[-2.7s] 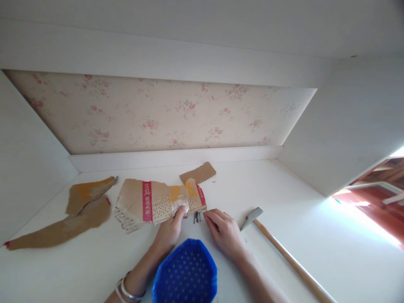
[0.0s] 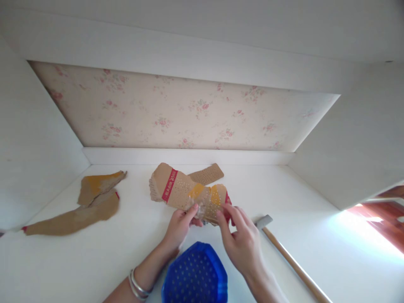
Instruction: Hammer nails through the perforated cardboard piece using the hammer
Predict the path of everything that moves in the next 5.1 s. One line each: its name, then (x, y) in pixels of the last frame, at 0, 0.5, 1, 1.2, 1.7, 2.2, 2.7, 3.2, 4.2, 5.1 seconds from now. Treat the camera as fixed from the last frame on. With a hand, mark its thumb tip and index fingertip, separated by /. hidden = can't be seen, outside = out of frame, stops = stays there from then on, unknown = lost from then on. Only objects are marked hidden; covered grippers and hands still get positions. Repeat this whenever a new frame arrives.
perforated cardboard piece with red stripes: (189, 194) (187, 194) (174, 190) (177, 190) (177, 192) (185, 197) (185, 197) (185, 198) (181, 197) (181, 197)
thin metal nail: hidden hidden (219, 204) (227, 207) (211, 218) hidden hidden hidden hidden hidden
left hand: (198, 205)/(201, 213) (201, 209)/(201, 220) (189, 200)/(190, 202) (189, 200)/(191, 201) (189, 202)/(190, 205) (188, 201)/(188, 198) (189, 201)/(189, 196) (190, 201)/(190, 195) (187, 200)/(185, 194) (187, 201)/(185, 192)
right hand: (222, 213)/(220, 207) (203, 213)/(201, 217) (226, 219)/(221, 214) (235, 216)/(232, 213) (218, 224)/(212, 224) (217, 226)/(210, 228) (217, 226)/(211, 228) (217, 227)/(212, 231) (219, 221)/(211, 221) (217, 223)/(211, 223)

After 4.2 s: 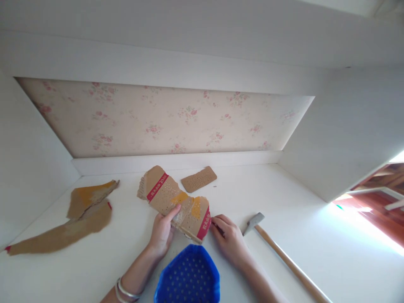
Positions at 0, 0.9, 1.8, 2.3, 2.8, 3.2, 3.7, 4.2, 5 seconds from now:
perforated cardboard piece with red stripes: (175, 202) (174, 202) (165, 194) (136, 237) outside outside (165, 299) (169, 290) (164, 299)
thin metal nail: hidden hidden (211, 214) (213, 217) stops
left hand: (181, 205)/(179, 199) (180, 205)/(179, 197) (168, 196)/(171, 192) (142, 218)/(146, 197) (188, 280)/(193, 265) (184, 270)/(193, 243) outside/(225, 284) outside/(230, 272) outside/(229, 286)
right hand: (213, 223)/(206, 224) (211, 225)/(206, 226) (220, 217)/(214, 215) (221, 217)/(215, 215) (227, 215)/(220, 211) (225, 214)/(219, 212) (224, 215)/(218, 213) stops

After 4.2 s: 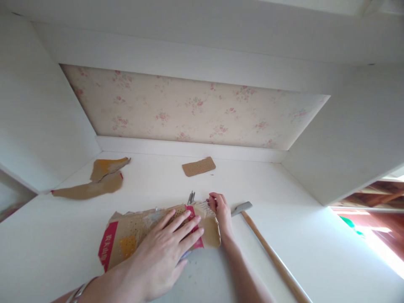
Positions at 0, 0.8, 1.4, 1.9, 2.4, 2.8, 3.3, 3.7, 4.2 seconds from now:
perforated cardboard piece with red stripes: (158, 235) (153, 238) (152, 238) (159, 235) (159, 233) (140, 242) (144, 242) (151, 232) (156, 229)
thin metal nail: (205, 200) (206, 199) (205, 200) (206, 200) (207, 198) (208, 198) (208, 198) (210, 195) (210, 207)
left hand: (187, 260)/(206, 233) (186, 259)/(203, 241) (194, 254)/(202, 234) (198, 245)/(206, 228) (189, 244)/(206, 229) (178, 250)/(193, 234) (185, 251)/(199, 236) (187, 250)/(200, 234) (190, 249)/(204, 236)
right hand: (212, 198)/(208, 196) (212, 198)/(207, 196) (212, 198)/(207, 196) (211, 198)/(207, 196) (213, 197)/(210, 195) (214, 197)/(210, 195) (214, 197)/(210, 195) (220, 196)/(216, 194) (224, 203)/(222, 201)

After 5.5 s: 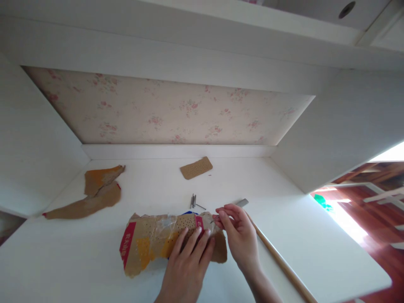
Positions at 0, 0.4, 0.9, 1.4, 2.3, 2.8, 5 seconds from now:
perforated cardboard piece with red stripes: (172, 238) (170, 238) (170, 238) (170, 239) (177, 239) (196, 227) (200, 260)
left hand: (209, 253)/(216, 239) (210, 255)/(216, 241) (210, 255)/(216, 240) (212, 263)/(218, 244) (135, 235)/(133, 227) (165, 236)/(158, 223) (186, 287)/outside
right hand: (222, 212)/(223, 208) (210, 218)/(206, 217) (208, 216)/(203, 215) (205, 216)/(201, 216) (228, 237)/(224, 240) (248, 211)/(244, 210) (216, 227)/(212, 230)

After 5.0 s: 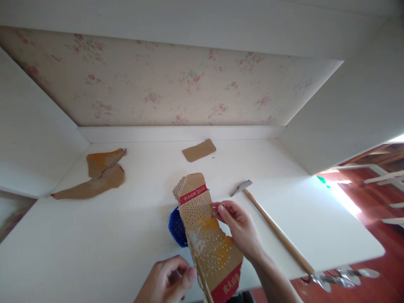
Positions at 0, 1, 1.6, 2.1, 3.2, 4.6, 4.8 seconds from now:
thin metal nail: hidden (223, 213) (223, 221) (221, 227) hidden hidden hidden
left hand: (192, 258)/(186, 277) (184, 243)/(195, 221) (185, 242)/(200, 219) (183, 241)/(200, 222) (209, 230)/(218, 219) (197, 202)/(199, 201) (196, 202)/(198, 201)
right hand: (220, 207)/(216, 209) (228, 200)/(223, 206) (225, 204)/(223, 215) (225, 209)/(222, 219) (207, 203)/(202, 204) (250, 207)/(247, 199) (253, 210)/(255, 200)

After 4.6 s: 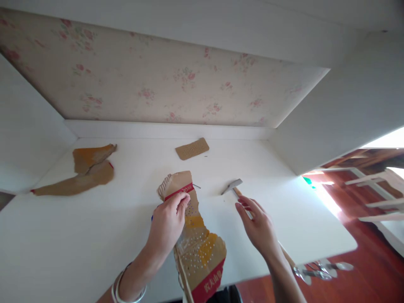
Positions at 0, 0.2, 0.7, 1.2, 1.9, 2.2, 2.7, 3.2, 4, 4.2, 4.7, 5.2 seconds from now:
hammer with wooden handle: (260, 226) (260, 226) (255, 227) (254, 240) (232, 239) (231, 239) (230, 238) (229, 240) (215, 237) (216, 235) (225, 234) (221, 241)
left hand: (187, 199)/(190, 198) (187, 199)/(189, 198) (186, 200)/(189, 199) (188, 201)/(191, 198) (191, 201)/(195, 201) (191, 200)/(196, 201) (192, 201)/(195, 203) (195, 203)/(195, 194) (195, 205)/(192, 187) (194, 205)/(192, 187) (193, 202)/(191, 194) (192, 201)/(195, 204)
right hand: (239, 204)/(237, 197) (242, 207)/(245, 197) (243, 203)/(239, 206) (233, 209)/(231, 220) (214, 221)/(216, 234) (214, 221)/(215, 234) (215, 222)/(215, 234) (219, 222)/(218, 233) (215, 220)/(220, 234) (213, 221)/(218, 235) (218, 217)/(220, 230) (214, 221)/(218, 234)

